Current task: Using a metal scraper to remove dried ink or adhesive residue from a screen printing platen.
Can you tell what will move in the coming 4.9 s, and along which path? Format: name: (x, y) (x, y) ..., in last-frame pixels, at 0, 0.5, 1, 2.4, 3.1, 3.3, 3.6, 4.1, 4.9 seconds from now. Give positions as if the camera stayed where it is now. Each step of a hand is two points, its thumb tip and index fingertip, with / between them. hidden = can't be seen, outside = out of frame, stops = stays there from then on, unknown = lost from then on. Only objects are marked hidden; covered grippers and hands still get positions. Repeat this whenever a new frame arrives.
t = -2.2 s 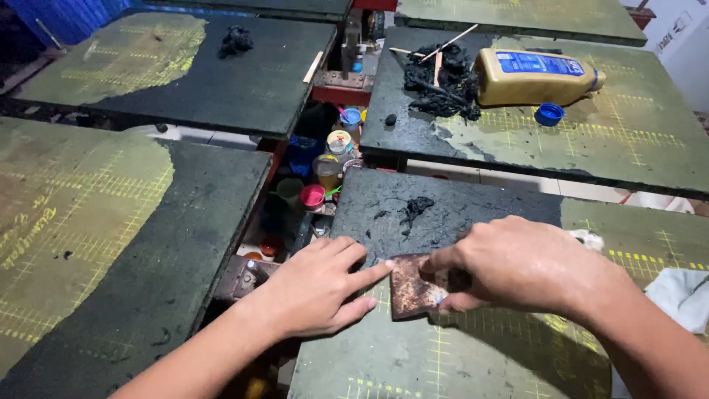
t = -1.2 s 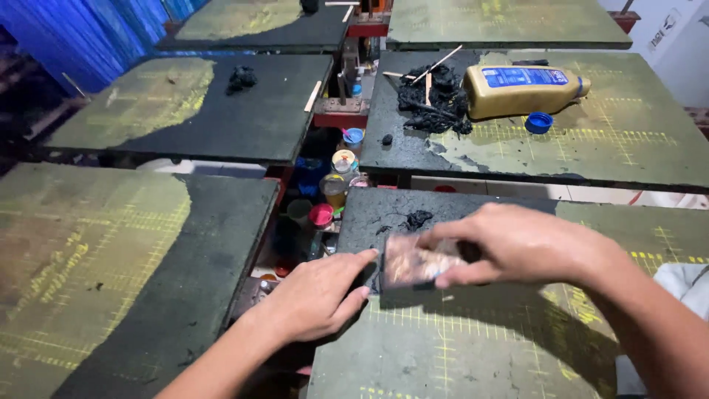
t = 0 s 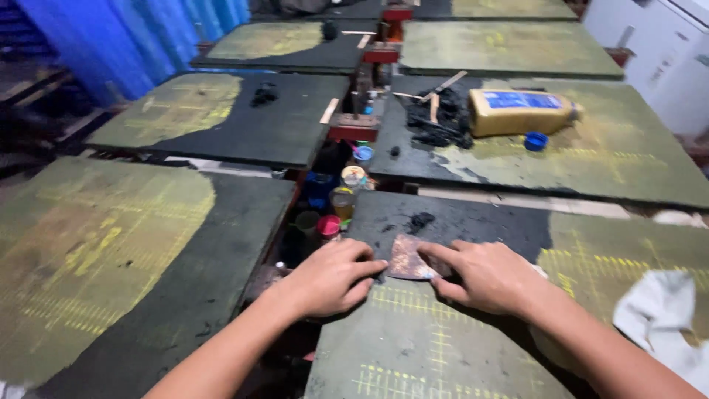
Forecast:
rusty metal scraper with paint-speckled handle: (419, 260) (417, 259) (424, 255) (434, 251) (439, 231) (434, 230) stops
left hand: (370, 281)/(381, 268) (370, 285)/(380, 267) (368, 282)/(383, 258) (375, 255)/(388, 260) (374, 279)/(383, 263) (375, 283)/(378, 267) (372, 280)/(371, 267) (369, 283)/(376, 268) (366, 281)/(373, 269)
right hand: (437, 280)/(422, 249) (435, 280)/(421, 247) (444, 280)/(425, 240) (435, 228)/(409, 230) (438, 202)/(433, 210) (437, 201)/(429, 209) (442, 206)/(439, 213) (432, 210)/(424, 216) (432, 208)/(426, 216)

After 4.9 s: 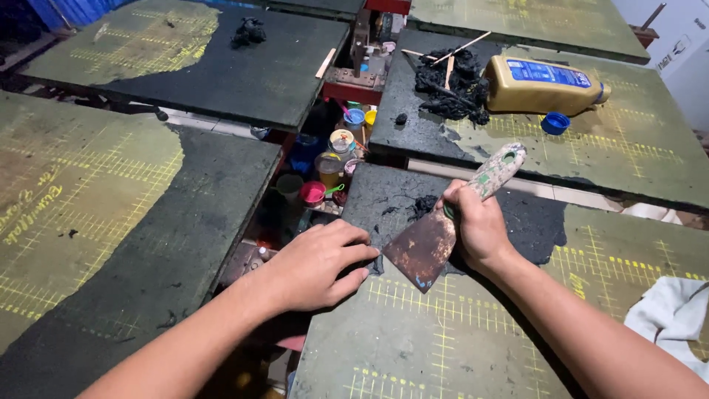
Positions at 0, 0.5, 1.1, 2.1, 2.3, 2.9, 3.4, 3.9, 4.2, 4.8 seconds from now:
left hand: (365, 273)/(372, 259) (364, 275)/(376, 259) (365, 273)/(377, 245) (352, 269)/(382, 243) (359, 280)/(381, 259) (357, 277)/(369, 265) (353, 272)/(377, 254) (349, 268)/(376, 250) (352, 270)/(376, 247) (348, 272)/(375, 255)
right hand: (445, 193)/(436, 202) (450, 195)/(443, 199) (451, 192)/(444, 197) (458, 184)/(448, 194) (451, 185)/(441, 196) (441, 190)/(431, 199) (435, 192)/(430, 198) (434, 194)/(430, 203) (439, 192)/(438, 201) (436, 198)/(426, 204)

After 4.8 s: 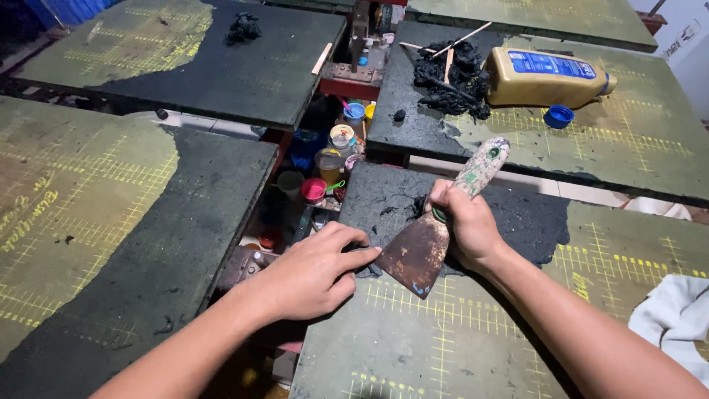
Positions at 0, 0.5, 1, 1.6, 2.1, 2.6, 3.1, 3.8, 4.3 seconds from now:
left hand: (346, 275)/(374, 256) (347, 275)/(374, 252) (346, 273)/(375, 257) (359, 288)/(378, 257) (354, 272)/(365, 255) (357, 274)/(363, 263) (356, 271)/(363, 258) (364, 268)/(360, 266) (363, 267)/(362, 259)
right hand: (435, 197)/(425, 204) (438, 193)/(429, 203) (434, 198)/(429, 205) (455, 184)/(446, 200) (436, 197)/(433, 202) (433, 203)/(424, 205) (436, 202)/(428, 205) (430, 207)/(425, 214) (431, 205)/(428, 213)

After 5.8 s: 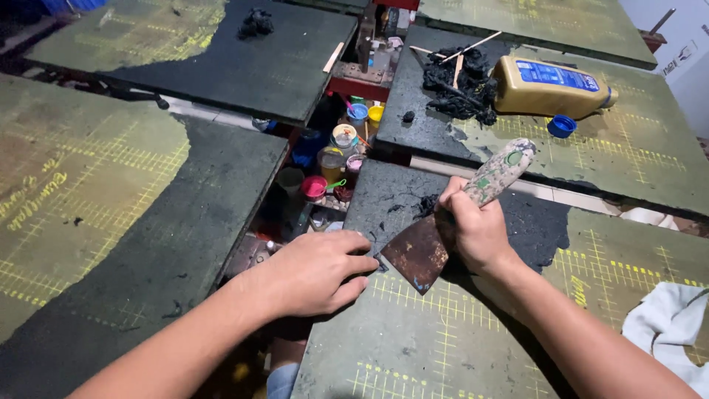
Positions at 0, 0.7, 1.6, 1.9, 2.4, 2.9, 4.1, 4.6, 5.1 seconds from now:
rusty metal scraper with paint-speckled handle: (436, 224) (434, 235) (444, 233) (445, 234) (447, 233) (448, 230) (452, 231) (447, 239) (440, 239)
left hand: (365, 280)/(371, 268) (367, 282)/(371, 269) (373, 292)/(378, 271) (373, 291)/(377, 273) (379, 289)/(383, 254) (379, 294)/(381, 269) (378, 297)/(382, 273) (379, 296)/(375, 270) (369, 287)/(382, 258)
right hand: (443, 200)/(436, 203) (425, 213)/(429, 231) (452, 211)/(449, 216) (452, 211)/(446, 217) (451, 205)/(442, 217) (457, 205)/(452, 215) (463, 204)/(452, 216) (447, 212)/(439, 218) (445, 211)/(442, 220)

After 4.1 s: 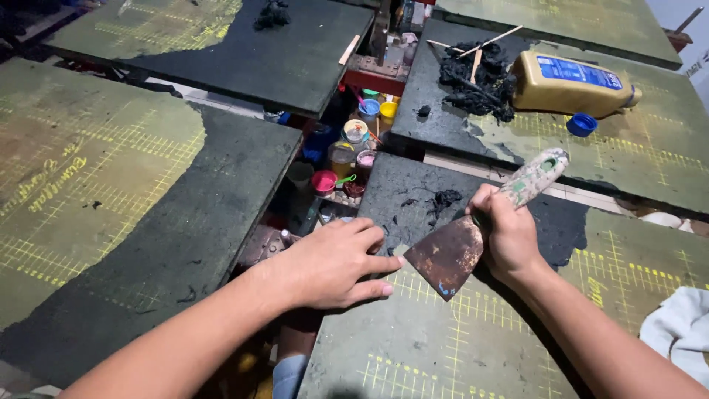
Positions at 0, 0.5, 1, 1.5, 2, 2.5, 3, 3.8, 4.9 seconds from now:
rusty metal scraper with paint-speckled handle: (468, 227) (462, 235) (455, 235) (461, 231) (459, 231) (485, 189) (468, 222) (484, 248) (479, 255)
left hand: (391, 291)/(395, 267) (392, 290)/(388, 264) (382, 280)/(396, 252) (390, 289)/(395, 272) (389, 291)/(375, 270) (385, 289)/(381, 270) (383, 274)/(394, 268) (375, 261)/(389, 250) (374, 275)/(381, 260)
right hand: (480, 201)/(469, 212) (463, 208)/(455, 214) (461, 207)/(457, 216) (466, 203)/(458, 211) (463, 200)/(457, 212) (495, 172)/(467, 169) (461, 225)/(457, 203) (455, 257)/(449, 251) (447, 258)/(441, 259)

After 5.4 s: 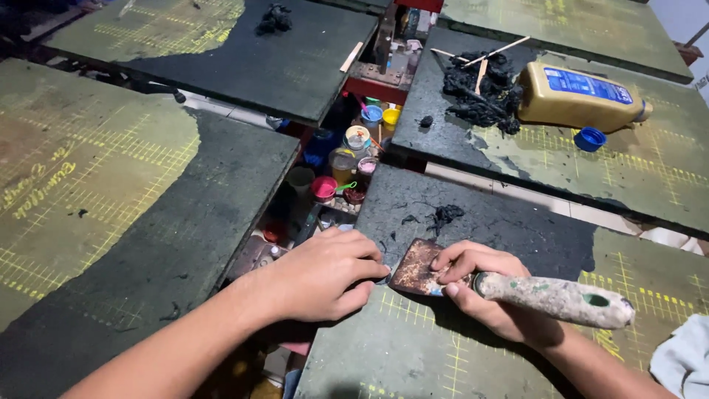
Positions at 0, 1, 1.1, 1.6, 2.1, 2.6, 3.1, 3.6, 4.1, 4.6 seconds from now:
rusty metal scraper with paint-speckled handle: (483, 285) (483, 284) (486, 281) (482, 288) (479, 295) (465, 314) (501, 274) (486, 290) (479, 292) (477, 299)
left hand: (369, 287)/(386, 275) (362, 287)/(382, 281) (362, 285)/(382, 280) (362, 285)/(383, 279) (358, 286)/(381, 277) (359, 281)/(381, 275) (355, 273)/(356, 280) (355, 292)/(384, 278) (357, 288)/(383, 276) (353, 291)/(373, 281)
right hand: (447, 282)/(444, 289) (448, 283)/(446, 290) (453, 281)/(450, 287) (445, 287)/(443, 289) (441, 296)/(439, 297) (425, 313)/(425, 307) (472, 265)/(462, 274) (450, 283)/(449, 290) (442, 288)/(442, 291) (439, 292)/(444, 302)

